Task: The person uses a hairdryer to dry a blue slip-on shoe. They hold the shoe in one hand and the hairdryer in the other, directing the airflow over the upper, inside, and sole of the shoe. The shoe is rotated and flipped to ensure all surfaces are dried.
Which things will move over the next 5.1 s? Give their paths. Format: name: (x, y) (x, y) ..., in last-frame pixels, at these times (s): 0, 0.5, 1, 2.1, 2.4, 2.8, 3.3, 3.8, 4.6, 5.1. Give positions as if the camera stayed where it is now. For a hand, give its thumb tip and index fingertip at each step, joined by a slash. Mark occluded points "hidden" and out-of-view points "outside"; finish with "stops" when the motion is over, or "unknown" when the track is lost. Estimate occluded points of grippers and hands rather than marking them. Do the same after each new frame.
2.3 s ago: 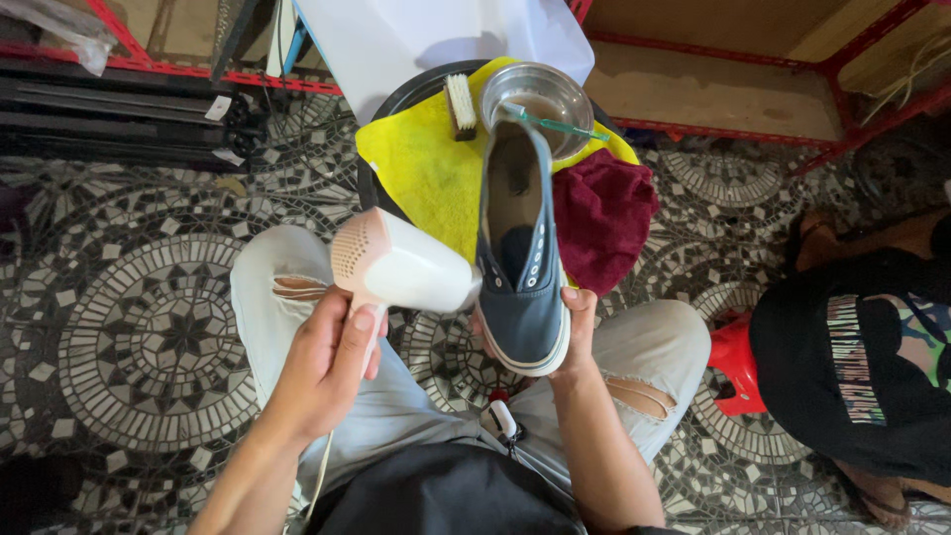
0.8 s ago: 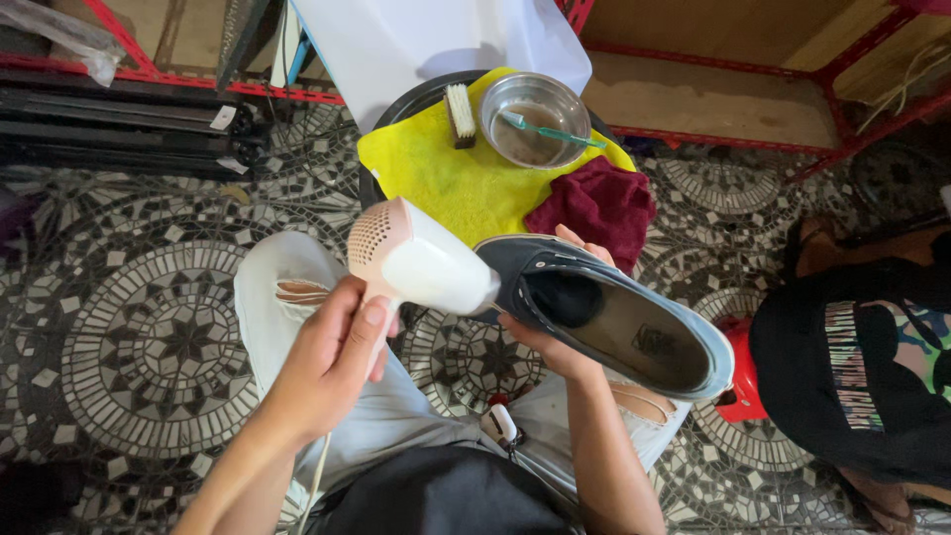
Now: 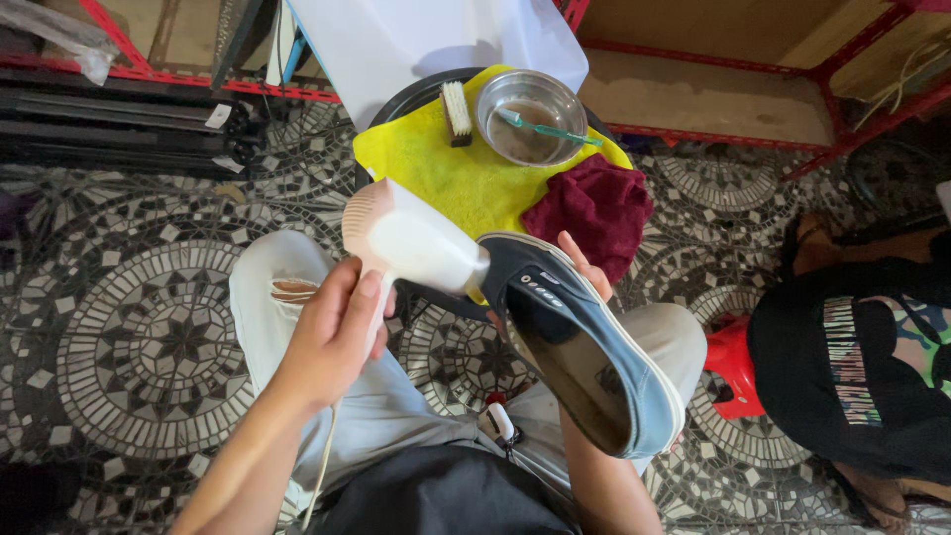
white and pink hairdryer: (407, 244) (406, 244) (422, 255) (417, 259) (410, 259) (412, 257) (395, 249) (376, 240) (412, 263) (412, 257)
blue canvas shoe: (582, 342) (567, 350) (533, 360) (588, 326) (592, 316) (589, 307) (582, 305) (581, 301) (575, 295) (572, 295)
left hand: (375, 277)/(387, 286) (381, 283)/(392, 296) (392, 285)/(397, 308) (375, 294)/(392, 312) (366, 294)/(384, 311) (375, 289)/(386, 304) (368, 300)/(363, 283) (365, 297)/(346, 273) (390, 323)/(374, 295) (394, 317)/(379, 295)
right hand: (509, 326)/(537, 274) (507, 322)/(533, 277) (503, 321)/(524, 282) (488, 316)/(507, 279) (490, 315)/(507, 284) (483, 331)/(512, 307) (505, 337)/(523, 301) (512, 317)/(517, 303) (505, 313)/(505, 307) (502, 310)/(501, 302)

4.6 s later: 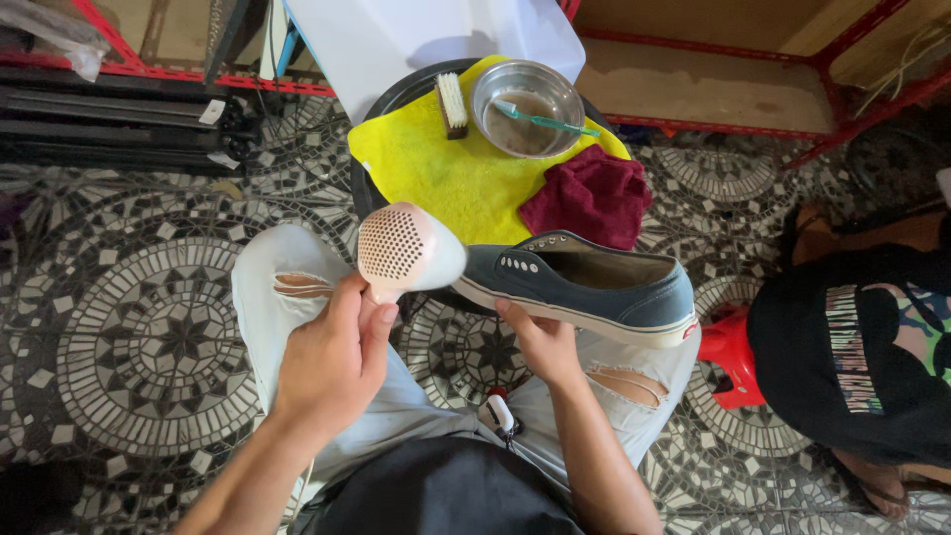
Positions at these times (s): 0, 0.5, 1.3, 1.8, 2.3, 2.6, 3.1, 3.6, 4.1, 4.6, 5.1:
white and pink hairdryer: (409, 254) (408, 248) (424, 261) (426, 263) (426, 268) (405, 264) (421, 269) (424, 274) (388, 260) (432, 298) (391, 273)
blue canvas shoe: (574, 285) (570, 285) (567, 274) (560, 273) (526, 263) (508, 244) (524, 243) (513, 254) (508, 231) (537, 217) (588, 219)
left hand: (386, 314)/(370, 287) (391, 308)/(376, 286) (398, 311)/(403, 322) (402, 319)/(405, 330) (403, 322)/(416, 323) (383, 316)/(398, 322) (399, 319)/(413, 324) (405, 320)/(409, 330) (373, 308)/(388, 316) (403, 339)/(426, 330) (374, 320)/(386, 333)
right hand: (503, 304)/(503, 298) (500, 301)/(499, 292) (500, 286)/(506, 274) (495, 287)/(500, 269) (500, 294)/(500, 261) (494, 301)/(492, 255) (553, 290)/(519, 254) (575, 280)/(520, 259) (549, 249)/(491, 249) (569, 246)/(516, 228) (595, 259)/(567, 215)

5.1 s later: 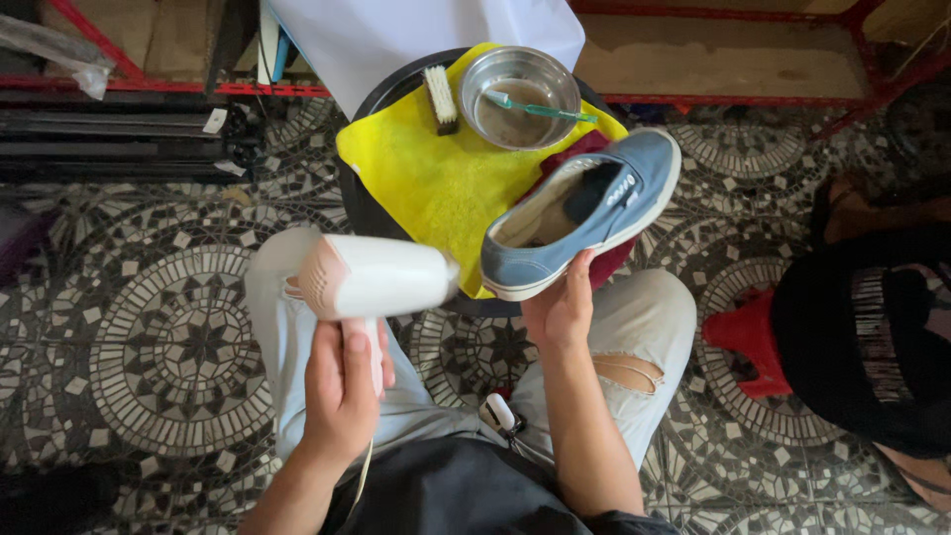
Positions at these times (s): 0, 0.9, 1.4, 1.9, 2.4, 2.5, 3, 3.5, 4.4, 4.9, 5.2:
white and pink hairdryer: (371, 281) (366, 269) (358, 270) (363, 280) (375, 285) (361, 268) (352, 259) (360, 278) (375, 309) (382, 314) (393, 322)
blue canvas shoe: (581, 213) (585, 243) (583, 243) (599, 252) (601, 256) (599, 254) (592, 259) (574, 257) (557, 282) (551, 255) (540, 262)
left hand: (355, 331)/(370, 342) (358, 320)/(366, 327) (348, 324)/(356, 334) (342, 333)/(367, 334) (348, 336)/(375, 335) (343, 317)/(355, 332) (337, 311)/(348, 322) (346, 332)/(359, 327) (344, 366)/(370, 361) (348, 369)/(383, 349) (362, 374)/(392, 360)
right hand: (589, 254)/(560, 208) (551, 279)/(546, 261) (538, 275)/(552, 253) (517, 279)/(543, 249) (512, 285)/(533, 258) (511, 283)/(534, 255) (501, 289)/(523, 264) (510, 289)/(534, 264) (609, 271)/(544, 252) (596, 272)/(549, 237) (588, 275)/(541, 242)

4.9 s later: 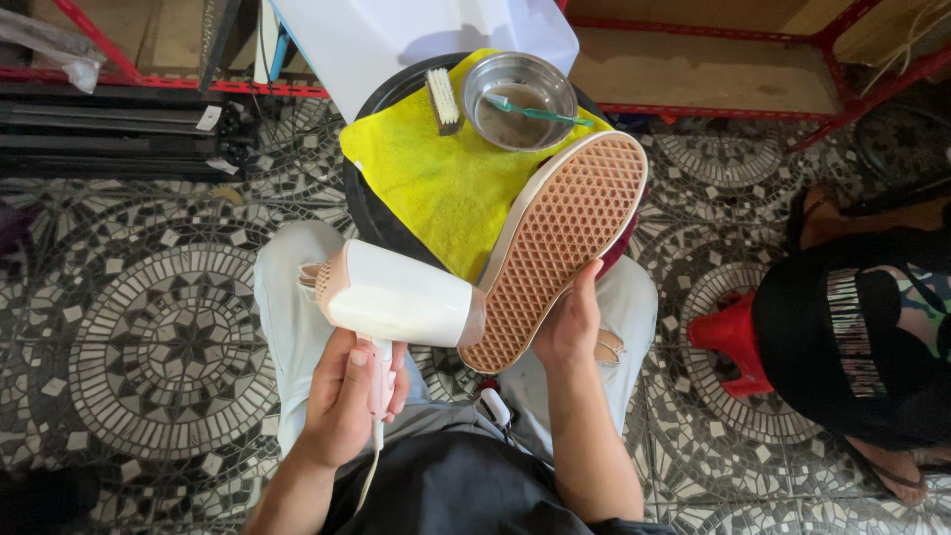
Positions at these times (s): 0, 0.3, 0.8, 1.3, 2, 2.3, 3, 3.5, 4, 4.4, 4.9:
white and pink hairdryer: (395, 300) (405, 308) (456, 364) (436, 356) (471, 421) (435, 313) (407, 284) (472, 408) (451, 397) (416, 321) (412, 308)
blue canvas shoe: (553, 250) (542, 256) (517, 248) (493, 278) (486, 287) (476, 302) (469, 329) (477, 315) (487, 312) (486, 313) (477, 322)
left hand: (363, 351)/(395, 334) (375, 357)/(403, 346) (414, 407)/(402, 380) (400, 383)/(383, 348) (432, 440)/(437, 398) (400, 352)/(378, 319) (394, 335)/(362, 305) (430, 431)/(435, 395) (404, 423)/(406, 390) (382, 370)/(380, 343) (383, 358)/(374, 326)
right hand: (596, 265)/(551, 233) (589, 268)/(543, 237) (548, 254)/(537, 226) (531, 266)/(509, 253) (524, 272)/(501, 263) (510, 274)/(484, 261) (502, 317)/(477, 291) (517, 312)/(489, 289) (525, 301)/(500, 286) (525, 299)/(500, 286) (512, 302)/(484, 289)

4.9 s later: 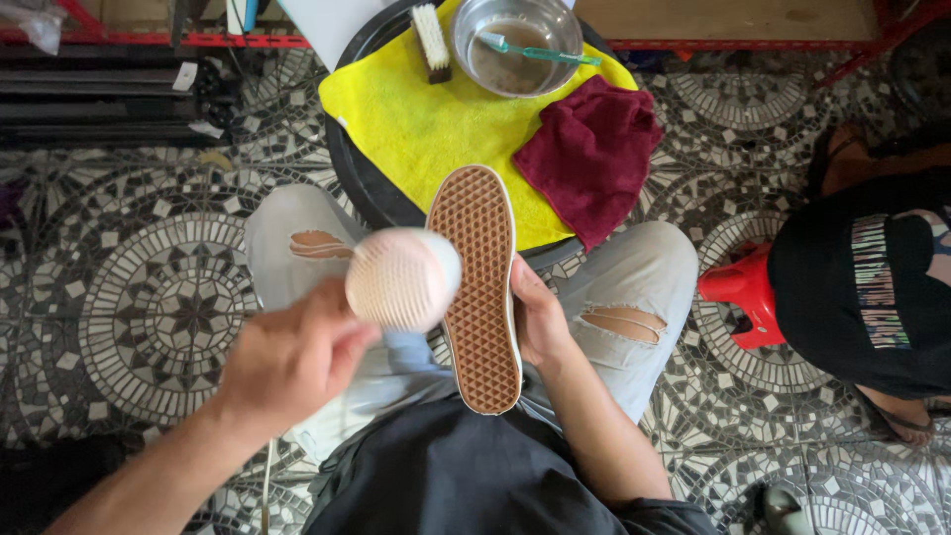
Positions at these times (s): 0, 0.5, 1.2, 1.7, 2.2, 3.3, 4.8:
white and pink hairdryer: (403, 279) (423, 286) (357, 225) (338, 256) (330, 217) (342, 194) (368, 194)
blue canvas shoe: (475, 288) (475, 314) (463, 316) (490, 169) (450, 182) (464, 180) (470, 217)
left hand: (374, 333)/(364, 300) (333, 299)/(340, 278) (337, 293)/(310, 276) (328, 320)/(333, 317) (325, 276)/(335, 278) (333, 250)/(340, 259) (353, 240)/(357, 251)
right hand: (512, 267)/(483, 253) (504, 293)/(468, 270) (496, 292)/(465, 270) (463, 194)/(455, 139) (432, 204)/(444, 143) (450, 161)/(466, 197) (449, 179)/(462, 204)

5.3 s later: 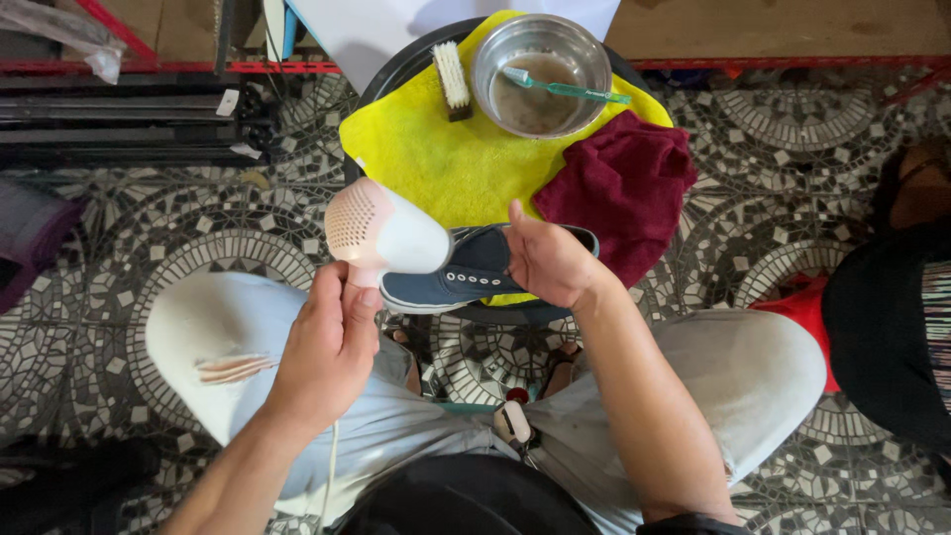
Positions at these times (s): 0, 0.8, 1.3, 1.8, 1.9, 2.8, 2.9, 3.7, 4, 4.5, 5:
white and pink hairdryer: (383, 233) (426, 234) (416, 222) (431, 234) (423, 225) (402, 225) (419, 235) (405, 243) (396, 250) (372, 252) (355, 246)
left hand: (365, 292)/(368, 289) (401, 287)/(403, 282) (406, 280)/(391, 263) (407, 284)/(413, 285) (407, 283)/(399, 272) (389, 282)/(382, 267) (393, 287)/(407, 289) (373, 297)/(386, 290) (366, 298)/(383, 298) (355, 304)/(352, 298) (343, 308)/(335, 299)
right hand: (499, 190)/(493, 247) (533, 185)/(514, 264) (533, 184)/(507, 267) (530, 174)/(501, 260) (532, 180)/(508, 264) (529, 179)/(480, 257) (529, 178)/(501, 255) (528, 188)/(477, 249) (519, 186)/(470, 252) stops

